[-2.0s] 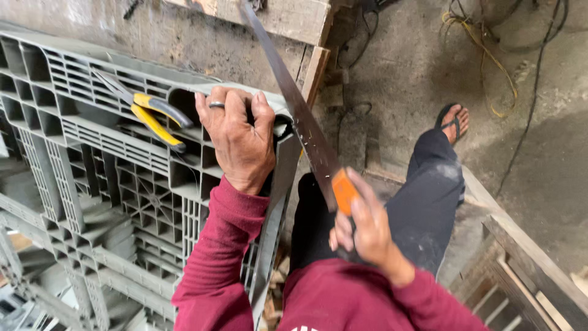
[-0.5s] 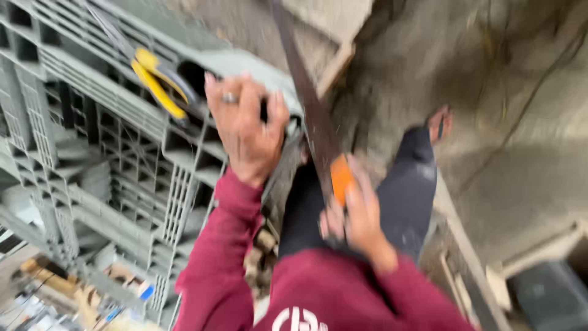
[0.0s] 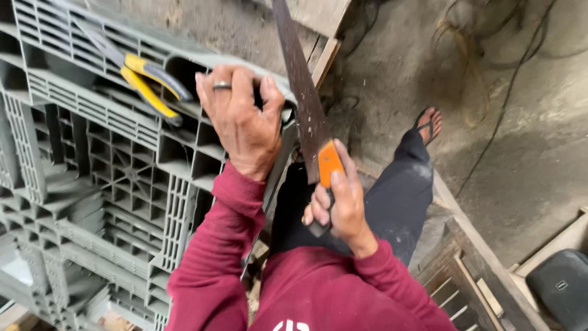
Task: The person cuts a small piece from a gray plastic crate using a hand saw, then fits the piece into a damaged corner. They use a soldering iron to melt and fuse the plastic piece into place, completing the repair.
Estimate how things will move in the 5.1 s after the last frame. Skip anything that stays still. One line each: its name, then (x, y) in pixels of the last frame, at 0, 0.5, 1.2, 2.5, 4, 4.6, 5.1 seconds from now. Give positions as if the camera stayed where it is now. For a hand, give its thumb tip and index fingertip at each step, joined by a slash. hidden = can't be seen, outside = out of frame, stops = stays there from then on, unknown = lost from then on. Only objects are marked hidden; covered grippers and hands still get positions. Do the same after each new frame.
hand saw with orange handle: (308, 106) (309, 141) (418, 86) (468, 23) (270, 21) (268, 15) (287, 4)
left hand: (269, 68)/(254, 72) (258, 68)/(251, 75) (292, 70)/(271, 78) (295, 70)/(287, 83) (328, 27)/(327, 32) (327, 23)/(303, 24) outside
right hand: (340, 170)/(337, 142) (343, 198)/(338, 167) (439, 162)/(453, 122) (506, 114)/(515, 64) (336, 23)/(311, 14) outside outside

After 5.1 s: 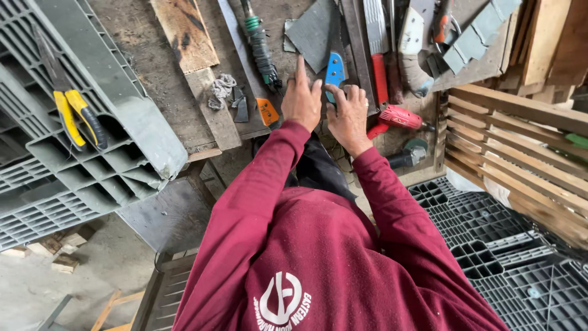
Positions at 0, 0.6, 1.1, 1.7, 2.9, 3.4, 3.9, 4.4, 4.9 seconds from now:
square gray plastic piece: (314, 33) (327, 29) (277, 130) (195, 229) (171, 211) (167, 227) (171, 226) (176, 226) (176, 221)
hand saw with blue handle: (335, 69) (347, 64) (322, 64) stops
left hand: (319, 84)/(299, 59) (326, 45)/(312, 35) (288, 129)/(284, 126) (207, 205)/(214, 198) (186, 203)/(190, 193) (192, 211)/(191, 196) (193, 209)/(194, 195) (195, 206)/(197, 194) (187, 222)/(200, 201)
right hand: (329, 108)/(328, 85) (336, 103)/(339, 79) (299, 123)/(300, 97) (214, 188)/(211, 176) (197, 168)/(195, 171) (195, 189)/(193, 183) (199, 184)/(200, 181) (199, 187)/(205, 182) (215, 186)/(219, 180)

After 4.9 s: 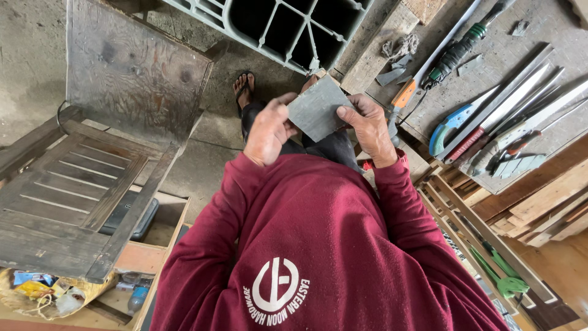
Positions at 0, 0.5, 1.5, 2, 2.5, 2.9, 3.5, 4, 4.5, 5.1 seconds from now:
square gray plastic piece: (319, 109) (319, 106) (318, 109) (321, 104) (320, 91) (321, 97) (321, 90) (307, 95) (311, 106) (335, 81)
left hand: (282, 107)/(294, 96) (299, 107)/(305, 102) (298, 108)/(301, 100) (292, 91)/(296, 94) (282, 82)/(292, 78) (284, 84)/(295, 79) (281, 91)/(280, 79) (323, 107)/(307, 91) (314, 117)/(310, 105) (349, 91)/(342, 81)
right hand: (341, 109)/(340, 105) (341, 114)/(341, 108) (340, 116)/(339, 111) (340, 82)/(331, 83) (330, 66)/(328, 70) (331, 70)/(330, 74) (328, 64)/(320, 62) (325, 94)/(317, 89) (326, 101)/(318, 94) (339, 83)/(330, 87)

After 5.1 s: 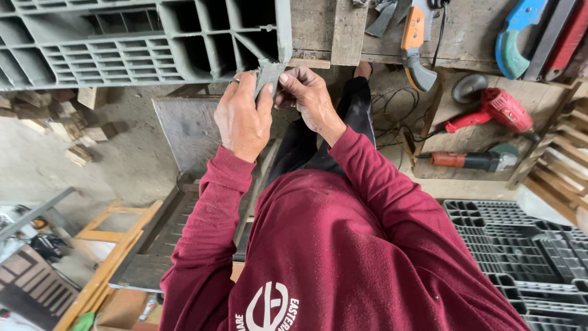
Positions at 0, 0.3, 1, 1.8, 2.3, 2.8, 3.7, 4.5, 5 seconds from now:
hand saw with orange handle: (416, 13) (416, 13) (416, 13) (416, 13) (416, 13) (416, 13) (411, 10) (299, 119) (296, 120)
soldering iron with green and black handle: hidden hidden hidden hidden hidden (469, 19) (467, 31) stops
left hand: (268, 84)/(257, 80) (267, 88)/(259, 73) (269, 77)/(265, 67) (268, 78)/(261, 73) (265, 82)/(259, 77) (266, 81)/(257, 77) (265, 81)/(257, 75) (274, 78)/(267, 71) (276, 80)/(267, 74)

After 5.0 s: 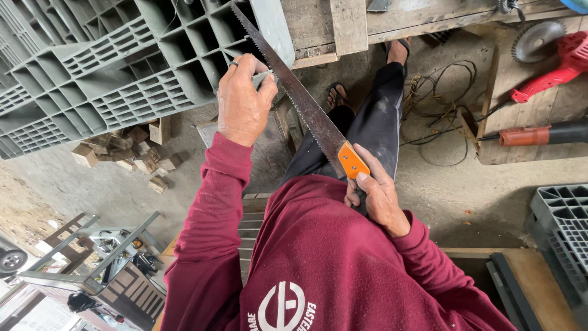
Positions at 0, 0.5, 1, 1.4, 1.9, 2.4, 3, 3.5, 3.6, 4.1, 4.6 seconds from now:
hand saw with orange handle: (312, 114) (300, 114) (241, 117) (236, 154) (214, 148) (230, 141) (304, 53) (276, 12) (269, 12) (241, 25) (220, 27)
square gray plastic piece: (263, 79) (263, 88) (268, 81) (259, 104) (259, 110) (271, 99) (281, 36) (272, 11) (270, 12) (262, 10) (260, 7)
left hand: (270, 77)/(260, 74) (257, 72)/(255, 72) (237, 64)/(245, 67) (221, 93)/(228, 94) (219, 100)/(227, 101) (240, 80)/(249, 84) outside/(257, 3) outside outside outside outside
right hand: (363, 176)/(356, 147) (358, 183)/(354, 153) (339, 179)/(326, 154) (324, 185)/(308, 164) (306, 183)/(290, 158) (321, 172)/(307, 145) (371, 129)/(387, 88) (351, 124)/(362, 80) (344, 124)/(354, 81) (313, 145)/(327, 106) (304, 153)/(306, 114)

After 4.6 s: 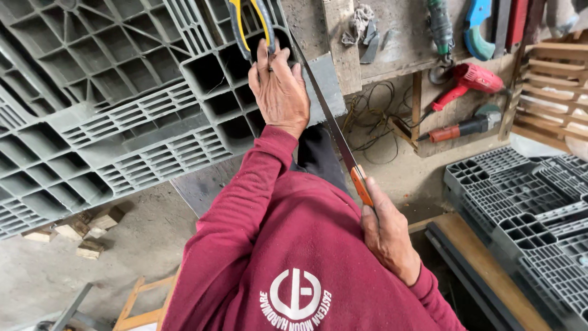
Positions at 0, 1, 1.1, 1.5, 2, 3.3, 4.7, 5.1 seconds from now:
hand saw with orange handle: (333, 124) (305, 62) (314, 77) (311, 74) (337, 125) (328, 109) (299, 16) hidden
square gray plastic piece: (318, 89) (318, 85) (321, 85) (320, 87) (322, 88) (319, 84) (310, 38) hidden
yellow-handled long-nose pliers: (248, 14) (248, 14) (248, 14) (248, 14) (248, 14) (248, 14) outside outside
left hand: (297, 64)/(283, 45) (295, 69)/(282, 44) (297, 65)/(282, 43) (295, 68)/(289, 55) (300, 64)/(287, 49) (295, 61)/(282, 48) outside (379, 1)/outside
right hand: (368, 207)/(372, 177) (331, 132)/(334, 97) (341, 152)/(345, 116) (343, 143)/(344, 108) (366, 197)/(370, 160) (359, 185)/(363, 149) (313, 88)/(321, 54) (300, 81)/(305, 63)

